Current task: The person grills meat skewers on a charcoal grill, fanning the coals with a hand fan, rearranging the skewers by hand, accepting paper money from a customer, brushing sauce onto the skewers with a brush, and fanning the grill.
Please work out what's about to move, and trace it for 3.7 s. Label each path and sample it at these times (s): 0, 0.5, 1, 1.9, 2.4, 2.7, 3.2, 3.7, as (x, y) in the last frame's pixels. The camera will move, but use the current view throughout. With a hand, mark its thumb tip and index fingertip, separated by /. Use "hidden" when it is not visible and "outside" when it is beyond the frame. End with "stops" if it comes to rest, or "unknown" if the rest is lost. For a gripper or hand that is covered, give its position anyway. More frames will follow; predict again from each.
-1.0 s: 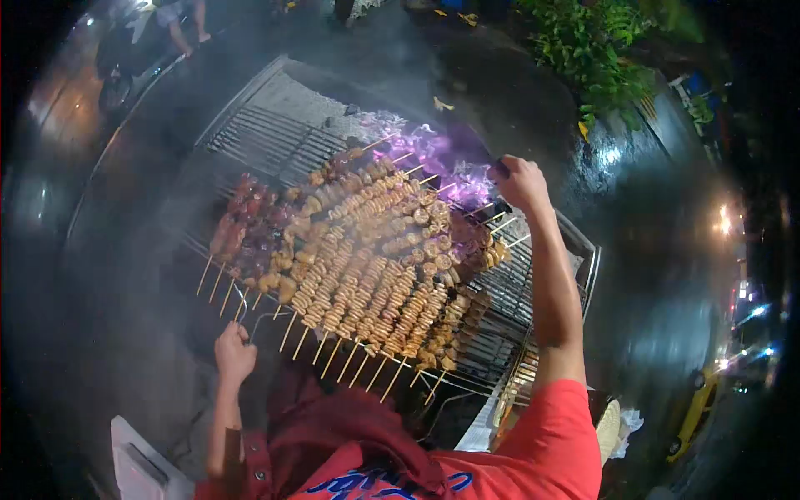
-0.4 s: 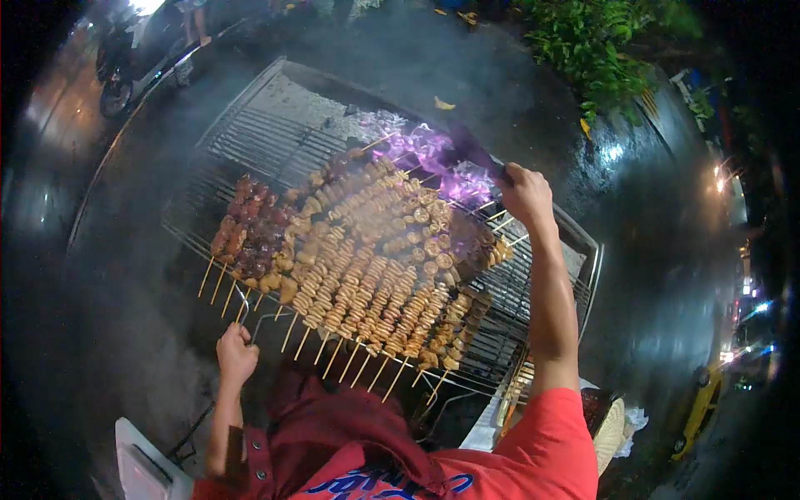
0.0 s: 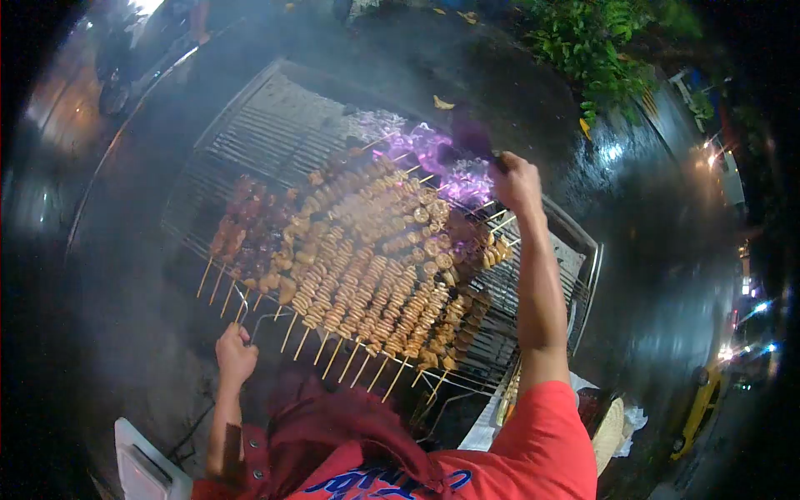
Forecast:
wire grill rack with meat skewers: (356, 269) (344, 271) (346, 277) (378, 264) (364, 301) (363, 314) (423, 332) (423, 332)
metal scraper with green handle: (475, 141) (446, 127) (471, 127) (550, 208) (573, 327) (521, 358) (528, 364) (528, 364)
woven straw hand fan: (609, 432) (609, 432) (609, 432) (609, 432) (609, 432) (609, 432) (609, 432) outside
left hand: (249, 346)/(242, 340) (249, 350)/(242, 345) (248, 349)/(241, 344) (247, 346)/(242, 341) (250, 343)/(243, 340) (253, 344)/(243, 342) (239, 359)/(236, 336) (364, 468)/(367, 445)
right hand: (493, 167)/(500, 163) (460, 144)/(470, 140) (495, 159)/(503, 153) (565, 231)/(569, 236) (559, 364)/(561, 359) (509, 387)/(528, 383) (562, 483)/(566, 484) (577, 481)/(578, 476)

